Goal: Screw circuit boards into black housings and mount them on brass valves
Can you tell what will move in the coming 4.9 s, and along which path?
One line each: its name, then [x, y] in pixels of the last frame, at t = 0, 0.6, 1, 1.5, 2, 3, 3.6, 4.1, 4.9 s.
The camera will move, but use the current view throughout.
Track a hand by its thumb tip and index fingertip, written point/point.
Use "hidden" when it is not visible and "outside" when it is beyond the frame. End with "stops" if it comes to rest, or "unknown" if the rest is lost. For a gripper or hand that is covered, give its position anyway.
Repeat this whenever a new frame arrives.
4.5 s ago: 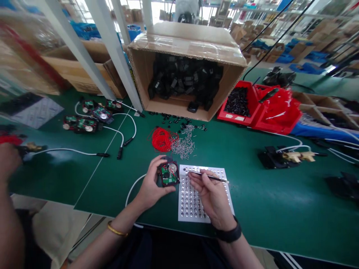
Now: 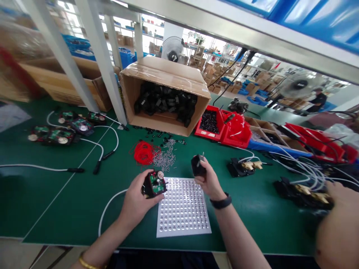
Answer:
black circuit board housing with brass valve and white cable: [154, 185] [163, 188] [155, 183] [157, 182] [153, 183] [130, 187] [157, 181] [185, 190] [177, 191]
black plastic cover: [197, 166] [169, 187] [159, 182] [158, 183] [155, 186] [129, 190] [160, 185] [185, 199] hidden
black tweezers: [203, 157] [187, 173] [174, 186] [174, 188] [179, 180] [165, 161] [185, 175] [195, 211] hidden
white sheet of silver round stickers: [182, 205] [182, 205] [182, 205] [182, 205] [182, 204] [167, 180] [183, 203] stops
left hand: [161, 192]/[153, 171] [169, 202]/[165, 172] [159, 194]/[153, 171] [153, 177]/[155, 165] [156, 178]/[158, 173] [127, 177]/[133, 178] [162, 173]/[164, 171] [128, 154]/[133, 160] [167, 164]/[170, 165]
right hand: [197, 161]/[192, 157] [170, 187]/[166, 174] [161, 191]/[161, 181] [159, 190]/[162, 186] [180, 188]/[178, 169] [163, 165]/[163, 169] [171, 180]/[172, 169] [196, 200]/[188, 191] [175, 170]/[176, 166]

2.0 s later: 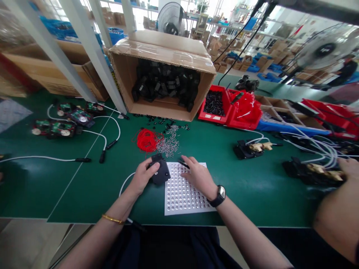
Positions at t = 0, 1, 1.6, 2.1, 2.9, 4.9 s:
black circuit board housing with brass valve and white cable: [159, 170] [136, 174] [162, 167] [191, 175] [183, 176] [183, 180]
black plastic cover: [160, 172] [135, 177] [165, 171] [193, 184] hidden hidden
black tweezers: [185, 165] [169, 147] [190, 160] [201, 194] hidden [187, 144]
white sheet of silver round stickers: [188, 188] [172, 166] [188, 188] stops
left hand: [160, 164]/[163, 160] [131, 165]/[137, 165] [166, 159]/[168, 158] [129, 142]/[136, 148] [172, 151]/[174, 152] [173, 172]/[180, 175]
right hand: [186, 173]/[183, 155] [167, 152]/[167, 155] [176, 166]/[176, 155] [202, 184]/[194, 176] [180, 156]/[180, 152] [183, 149]/[184, 143]

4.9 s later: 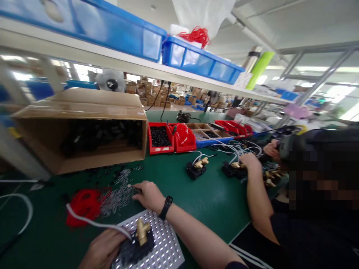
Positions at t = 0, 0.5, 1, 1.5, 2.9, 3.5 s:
black circuit board housing with brass valve and white cable: [138, 243] [137, 242] [137, 242] [137, 242] [137, 242] [156, 216]
black tweezers: [137, 190] [143, 186] [148, 183] [168, 225] [172, 261] hidden
left hand: [121, 238]/[131, 238] [103, 200]/[104, 202] [121, 191]/[118, 189] [110, 199]/[112, 199] outside [135, 176]/[132, 162]
right hand: [133, 199]/[134, 189] [126, 191]/[127, 191] [141, 192]/[144, 194] [156, 233]/[158, 229] [164, 253]/[156, 244] [155, 227]/[158, 207]

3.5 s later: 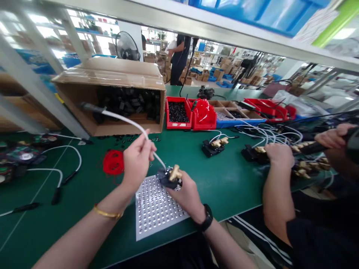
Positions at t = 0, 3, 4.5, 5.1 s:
black circuit board housing with brass valve and white cable: [171, 179] [193, 149] stops
black circuit board housing with brass valve and white cable: hidden [131, 197] [131, 227] [125, 222]
black tweezers: hidden hidden [156, 186] [149, 165]
white sheet of silver round stickers: [159, 204] [159, 204] [161, 206] [158, 189]
left hand: [152, 142]/[149, 130] [8, 266]/[50, 237] [134, 243]/[140, 209] [128, 233]/[132, 205]
right hand: [169, 187]/[172, 173] [137, 197]/[142, 181] [156, 186]/[153, 185] [147, 170]/[146, 172]

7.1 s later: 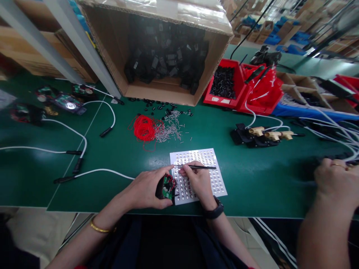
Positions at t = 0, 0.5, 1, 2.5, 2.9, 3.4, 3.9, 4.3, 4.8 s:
black circuit board housing with brass valve and white cable: [166, 188] [166, 187] [160, 161] [163, 161] [163, 160] [162, 156] stops
black plastic cover: hidden hidden hidden hidden hidden hidden hidden [199, 142] [206, 162]
black plastic cover: hidden hidden hidden hidden hidden hidden hidden [199, 142] [206, 162]
black tweezers: [197, 167] [198, 168] [200, 166] [192, 164] [192, 163] [176, 94] [197, 116] [219, 138] hidden
left hand: [168, 202]/[175, 167] [168, 204]/[173, 173] [165, 173]/[152, 150] [168, 171]/[155, 150] [167, 170]/[157, 156] [161, 164]/[161, 155] unknown
right hand: [184, 164]/[185, 167] [184, 164]/[184, 167] [194, 164]/[195, 163] [179, 162]/[181, 161] [178, 160]/[179, 159] [188, 99]/[183, 98] [192, 72]/[190, 72] [207, 136]/[207, 144] [202, 166]/[210, 153]

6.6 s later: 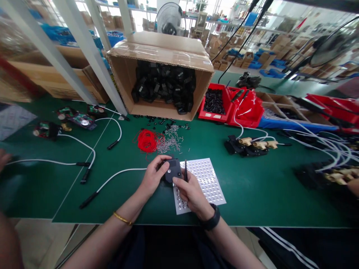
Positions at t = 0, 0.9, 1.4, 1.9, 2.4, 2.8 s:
black circuit board housing with brass valve and white cable: [170, 171] [169, 179] stops
black tweezers: [186, 172] [187, 149] [188, 142] [188, 162] [184, 173] [188, 160]
left hand: [169, 163]/[171, 159] [170, 145]/[172, 147] [187, 147]/[185, 148] [159, 168]/[158, 169] [162, 172]/[166, 175] [160, 175]/[165, 176]
right hand: [173, 177]/[174, 172] [193, 171]/[187, 170] [190, 150]/[189, 150] [180, 170]/[180, 170] [182, 174]/[176, 172] [182, 161]/[181, 164]

